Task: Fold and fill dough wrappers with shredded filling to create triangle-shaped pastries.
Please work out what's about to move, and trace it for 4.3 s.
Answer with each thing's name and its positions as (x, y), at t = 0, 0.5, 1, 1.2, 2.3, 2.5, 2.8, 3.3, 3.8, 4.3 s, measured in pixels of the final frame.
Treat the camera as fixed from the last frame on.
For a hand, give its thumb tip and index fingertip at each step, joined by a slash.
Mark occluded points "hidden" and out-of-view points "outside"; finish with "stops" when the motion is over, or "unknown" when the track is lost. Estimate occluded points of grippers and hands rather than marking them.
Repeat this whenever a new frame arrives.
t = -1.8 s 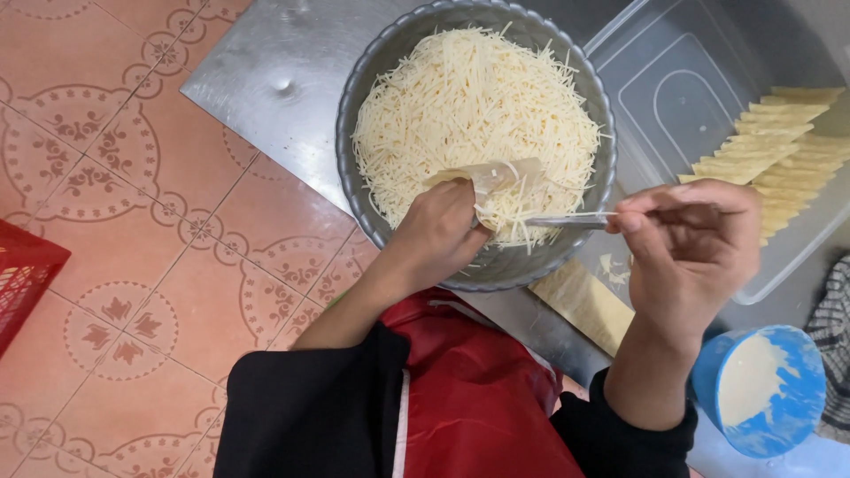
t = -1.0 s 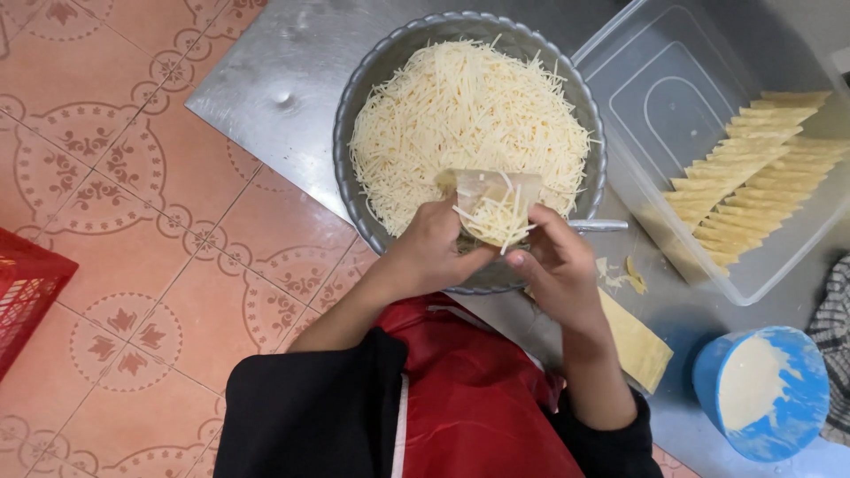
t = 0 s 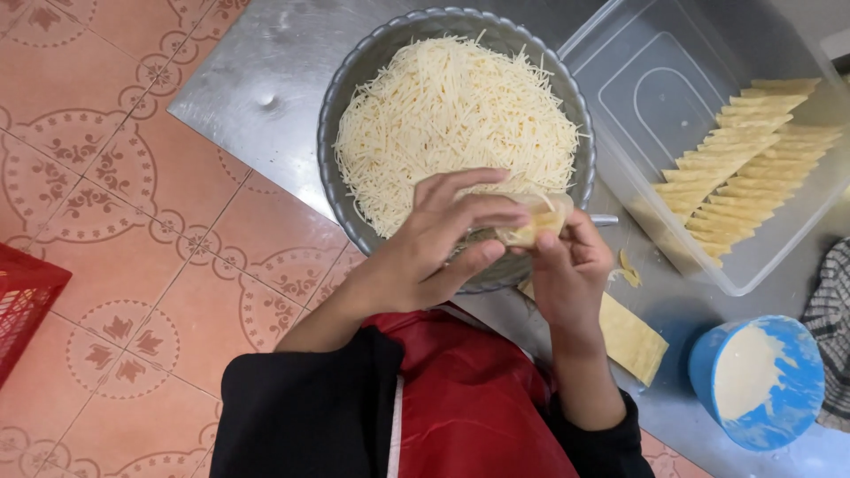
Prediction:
thin dough wrapper: (534, 219) (539, 227) (512, 223) (521, 224) (549, 341) (577, 307) (596, 303) (604, 309) (591, 299) (611, 326)
left hand: (502, 248)/(519, 212) (520, 257)/(536, 233) (484, 259)/(519, 232) (516, 275)/(538, 241) (526, 330)/(538, 313) (564, 371)/(571, 306) (557, 316)/(574, 285) (574, 315)/(580, 291) (562, 305)/(561, 300) (598, 343)/(640, 294)
right hand: (547, 233)/(544, 207) (548, 246)/(558, 219) (575, 266)/(592, 192) (539, 268)/(582, 205) (565, 309)/(581, 267) (599, 332)/(602, 283) (584, 326)/(632, 303) (578, 332)/(642, 325) (585, 328)/(645, 327) (609, 330)/(661, 331)

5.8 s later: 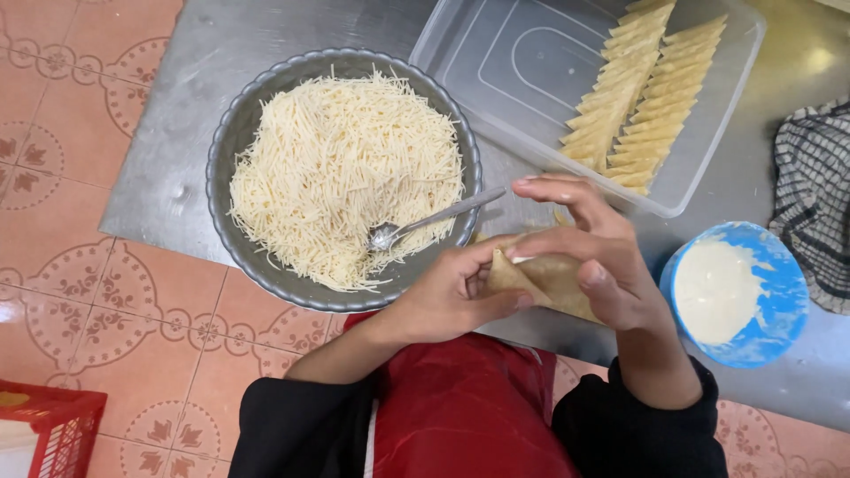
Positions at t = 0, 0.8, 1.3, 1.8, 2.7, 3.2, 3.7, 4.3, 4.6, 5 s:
thin dough wrapper: (521, 276) (528, 275) (526, 256) (508, 239) (546, 288) (548, 290) (532, 290) (527, 293) (529, 290) (533, 279)
left hand: (521, 302)/(537, 250) (518, 313)/(543, 258) (509, 296)/(528, 244) (502, 265)/(508, 207) (530, 309)/(534, 258) (542, 312)/(548, 261) (525, 311)/(539, 298) (521, 326)/(544, 314) (529, 331)/(551, 319) (529, 301)/(551, 257)
right hand: (590, 263)/(520, 245) (660, 336)/(588, 270) (556, 331)/(545, 267) (550, 288)/(580, 251) (571, 303)/(634, 246) (568, 301)/(619, 257) (581, 302)/(591, 251) (566, 317)/(571, 265) (563, 314)/(565, 259) (562, 300)/(576, 263)

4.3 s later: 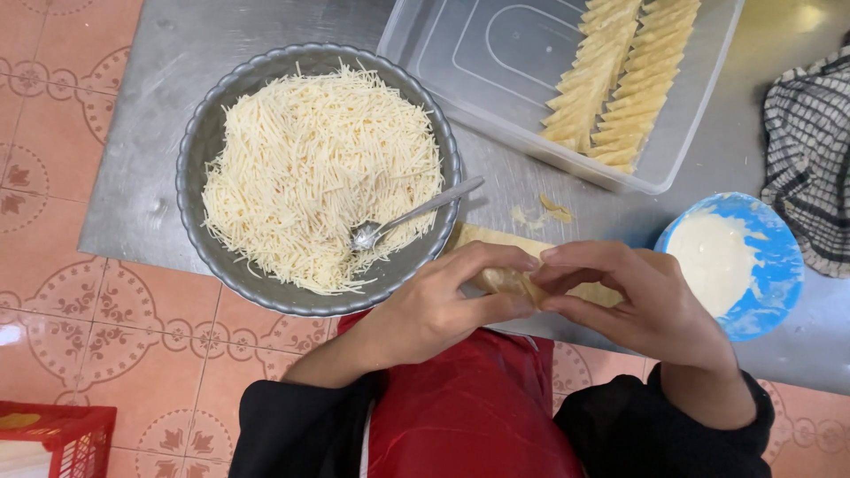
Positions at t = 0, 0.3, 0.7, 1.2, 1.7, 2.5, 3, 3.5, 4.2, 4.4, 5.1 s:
thin dough wrapper: (511, 284) (513, 282) (516, 270) (488, 259) (522, 281) (533, 298) (486, 239) (544, 100) outside outside hidden
left hand: (507, 318)/(528, 306) (515, 323)/(536, 310) (514, 292)/(531, 247) (516, 281)/(494, 221) (508, 287)/(509, 263) (532, 309)/(538, 270) (483, 256)/(494, 228) unknown
right hand: (553, 306)/(554, 252) (550, 303)/(547, 246) (548, 289)/(558, 250) (530, 283)/(569, 265) (560, 289)/(601, 270) (560, 297)/(577, 273) (570, 241)/(584, 217) (577, 245)/(585, 225) (568, 252)/(576, 234) (566, 253)/(571, 236) (561, 274)/(586, 250)

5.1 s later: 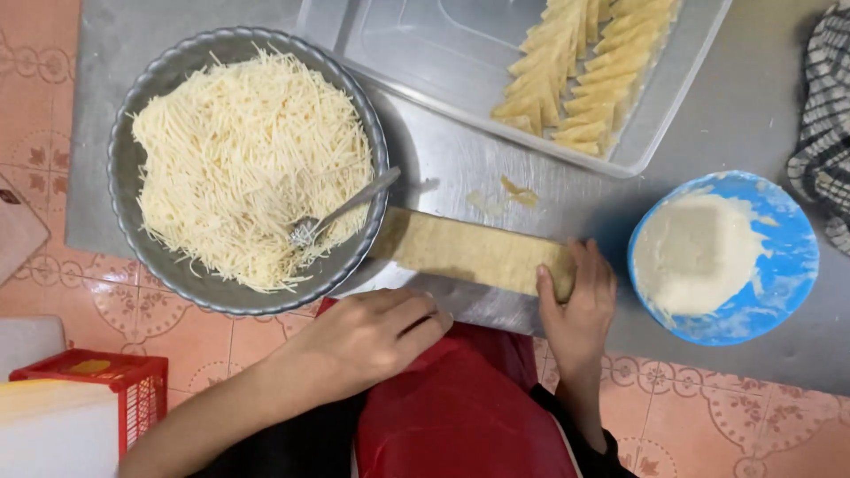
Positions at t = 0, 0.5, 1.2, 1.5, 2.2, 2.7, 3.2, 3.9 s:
thin dough wrapper: (475, 252) (475, 252) (463, 250) (464, 251) (465, 253) (482, 274) (370, 258) (490, 280)
left hand: (413, 340)/(438, 315) (486, 304)/(490, 293) (540, 320)/(530, 275) (541, 313)/(529, 274) (511, 320)/(512, 299) (474, 282)/(477, 255) (368, 286)/(385, 277) (467, 310)/(466, 285)
right hand: (544, 269)/(574, 243) (549, 273)/(580, 246) (547, 301)/(569, 270) (559, 293)/(578, 271) (537, 296)/(567, 267) (552, 283)/(575, 265) (495, 267)/(520, 236) (545, 277)/(583, 258)

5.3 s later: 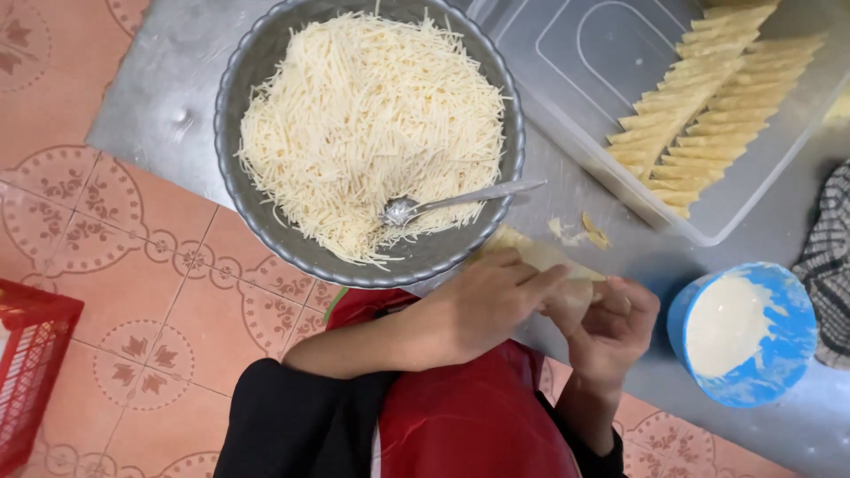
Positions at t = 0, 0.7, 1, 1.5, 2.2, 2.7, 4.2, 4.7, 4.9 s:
metal spoon: (465, 198) (465, 198) (405, 197) (388, 175) (415, 191) (428, 194) (429, 162) (450, 185) (444, 177)
thin dough wrapper: (564, 281) (503, 308) (436, 216) (278, 117) (290, 126) (289, 129) (375, 158) (376, 168) (374, 167)
left hand: (532, 312)/(568, 268) (482, 343)/(515, 298) (430, 286)/(442, 226) (330, 160)/(293, 121) (333, 159)/(297, 125) (331, 160)/(297, 128) (408, 202)/(377, 137) (393, 207)/(370, 154) (395, 206)/(372, 153)
right hand: (558, 309)/(617, 280) (539, 292)/(527, 265) (489, 177)/(464, 145) (448, 207)/(400, 183) (473, 215)/(434, 191) (451, 195)/(426, 184) (495, 171)/(468, 176) (490, 181)/(480, 158) (427, 213)/(415, 136)

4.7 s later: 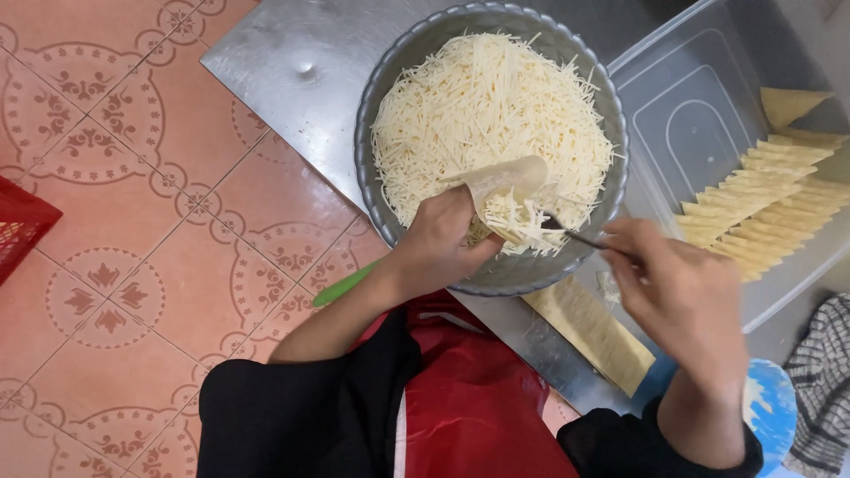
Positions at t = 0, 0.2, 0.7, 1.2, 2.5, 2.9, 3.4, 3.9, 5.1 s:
metal spoon: (579, 238) (585, 230) (603, 209) (560, 220) (631, 203) stops
thin dough wrapper: (505, 197) (505, 196) (505, 196) (512, 208) (580, 237) (581, 233) (584, 227) (564, 241) (575, 247)
left hand: (504, 235)/(506, 183) (507, 236)/(511, 184) (502, 239)/(497, 209) (513, 244)/(524, 192) (571, 248)/(578, 224) (550, 272)/(566, 209) (565, 264)/(584, 238) (536, 276)/(574, 251) (566, 266)/(590, 254)
right hand: (610, 246)/(618, 225) (541, 253)/(569, 186) (540, 240)/(515, 203) (590, 238)/(596, 215) (581, 261)/(572, 236) (592, 251)/(589, 225) (587, 265)/(605, 243) (607, 274)/(644, 218) (579, 285)/(626, 251)

